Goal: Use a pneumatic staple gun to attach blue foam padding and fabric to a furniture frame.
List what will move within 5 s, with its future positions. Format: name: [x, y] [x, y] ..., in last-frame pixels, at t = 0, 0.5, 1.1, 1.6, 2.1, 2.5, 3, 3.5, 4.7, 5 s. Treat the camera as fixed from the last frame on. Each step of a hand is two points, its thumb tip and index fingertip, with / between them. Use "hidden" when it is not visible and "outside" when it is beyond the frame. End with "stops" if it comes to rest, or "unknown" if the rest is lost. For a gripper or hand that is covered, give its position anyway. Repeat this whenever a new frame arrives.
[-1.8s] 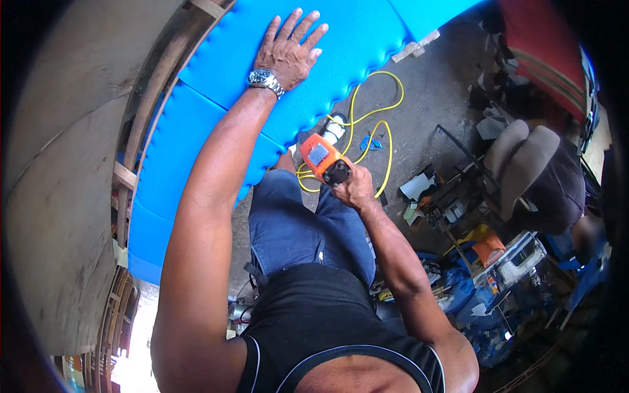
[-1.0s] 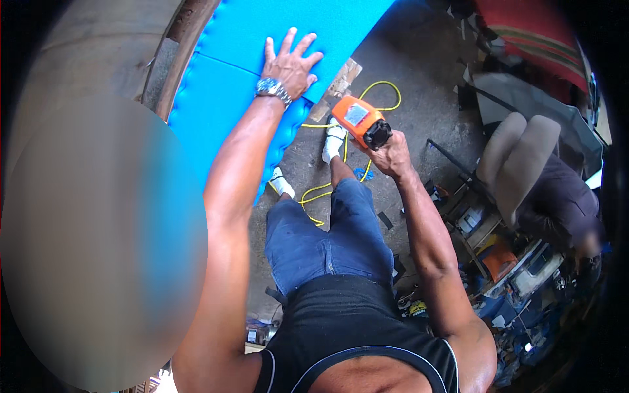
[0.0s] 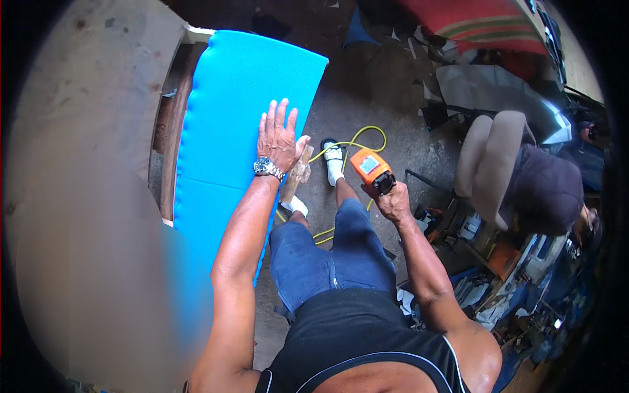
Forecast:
orange pneumatic staple gun: [374, 171] [382, 122] [364, 99] [349, 86] [342, 107] [330, 129] [317, 163] [313, 180] hidden hidden
left hand: [302, 135]/[291, 110] [294, 64]/[296, 59] [303, 63]/[304, 56] [292, 105]/[283, 82] [285, 131]/[279, 109] [270, 154]/[263, 133] [263, 161]/[258, 140] [262, 161]/[259, 141] [320, 268]/[322, 271] [360, 271]/[360, 267]
right hand: [364, 187]/[369, 178] [377, 138]/[381, 126] [362, 117]/[365, 105] [349, 105]/[353, 95] [341, 128]/[348, 117] [331, 150]/[338, 139] [329, 182]/[328, 162] [323, 198]/[324, 180] unknown

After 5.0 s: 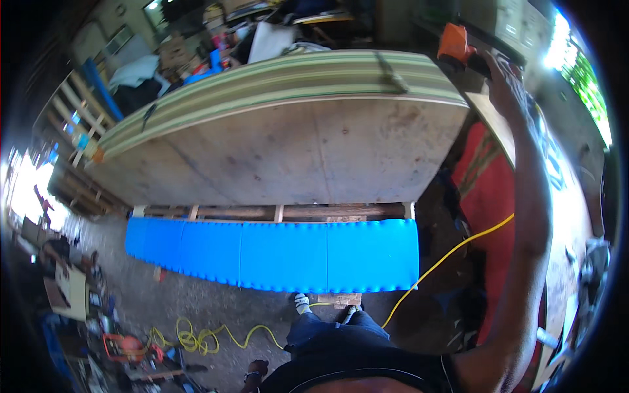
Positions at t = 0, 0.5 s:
orange pneumatic staple gun: [457, 47] [400, 66]
left hand: [267, 365]/[267, 365] [298, 382]/[296, 385]
right hand: [489, 78]/[481, 50] [414, 69]/[405, 59]

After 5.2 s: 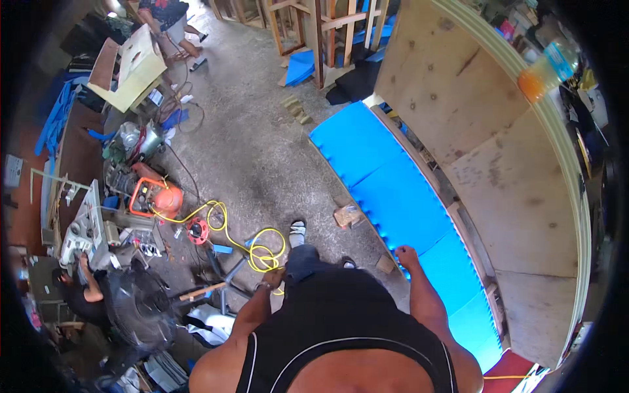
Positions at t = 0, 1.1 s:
left hand: [279, 271]/[276, 272] [522, 16]/[512, 3]
right hand: [391, 248]/[393, 250] [371, 288]/[367, 288]

